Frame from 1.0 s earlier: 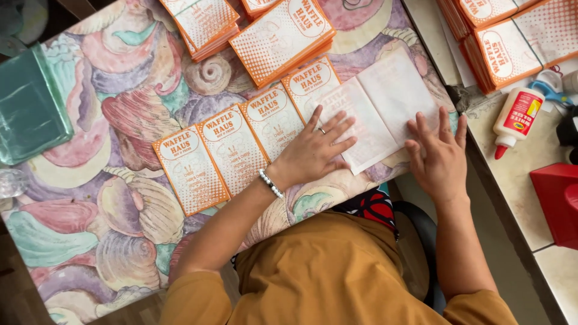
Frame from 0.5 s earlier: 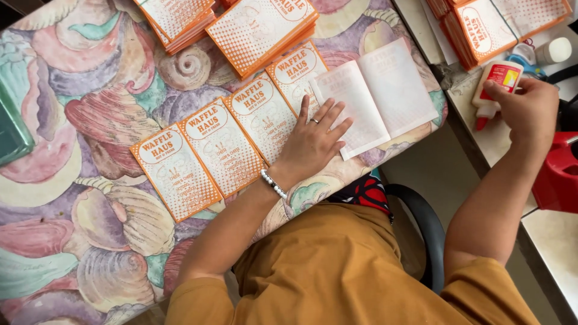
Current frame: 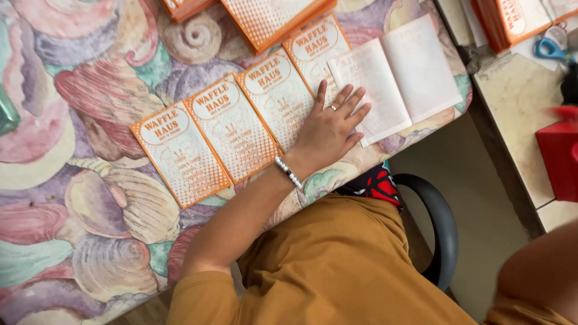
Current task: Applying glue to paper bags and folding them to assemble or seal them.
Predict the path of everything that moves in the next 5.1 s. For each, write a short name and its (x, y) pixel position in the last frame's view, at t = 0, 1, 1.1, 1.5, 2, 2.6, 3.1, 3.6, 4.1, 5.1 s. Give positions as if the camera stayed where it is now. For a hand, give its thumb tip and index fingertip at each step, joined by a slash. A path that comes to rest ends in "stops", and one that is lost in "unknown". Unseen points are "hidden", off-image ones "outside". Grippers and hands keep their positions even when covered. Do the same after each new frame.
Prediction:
white glue bottle with red label and nozzle: (490, 95) (406, 143) (419, 139) (418, 141) (434, 135) (457, 126) (459, 127) (537, 134) (537, 123) (406, 150)
unfolded white paper bag: (396, 81) (391, 76) (392, 76) (392, 79) (391, 80) (391, 80) (392, 80) (398, 82) (387, 76) (378, 84)
left hand: (361, 135)/(369, 106) (363, 137)/(368, 102) (364, 137)/(369, 103) (364, 137)/(369, 103) (363, 137)/(369, 103) (364, 137)/(369, 102) (364, 137)/(369, 102) (373, 115)/(395, 102) (389, 130)/(402, 105) (357, 146)/(361, 119)
right hand: (502, 111)/(524, 108) (391, 136)/(413, 139) (406, 135)/(443, 130) (403, 134)/(435, 133) (421, 129)/(461, 129) (448, 118)/(476, 124) (448, 119)/(481, 123) (557, 127)/(540, 144) (525, 110)/(527, 124) (392, 148)/(412, 148)

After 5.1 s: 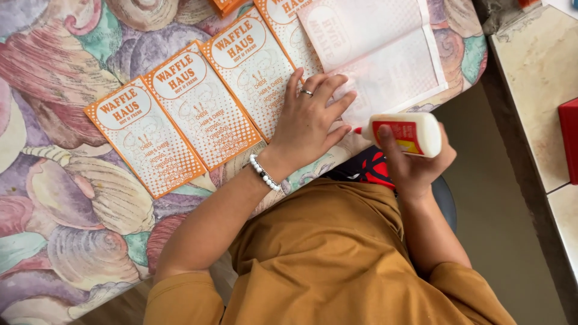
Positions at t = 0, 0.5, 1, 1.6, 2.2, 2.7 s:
white glue bottle with red label and nozzle: (404, 134) (418, 129) (455, 116) (502, 98) (500, 102) (574, 55)
unfolded white paper bag: (375, 52) (372, 52) (378, 51) (379, 51) (383, 50) (384, 44)
left hand: (349, 127)/(353, 96) (348, 126)/(352, 95) (350, 125)/(355, 95) (351, 125)/(356, 96) (352, 125)/(358, 95) (363, 47)/outside
right hand: (388, 130)/(412, 130) (399, 121)/(431, 121) (437, 105)/(462, 107) (485, 84)/(507, 90) (485, 88)/(506, 95) (558, 43)/outside

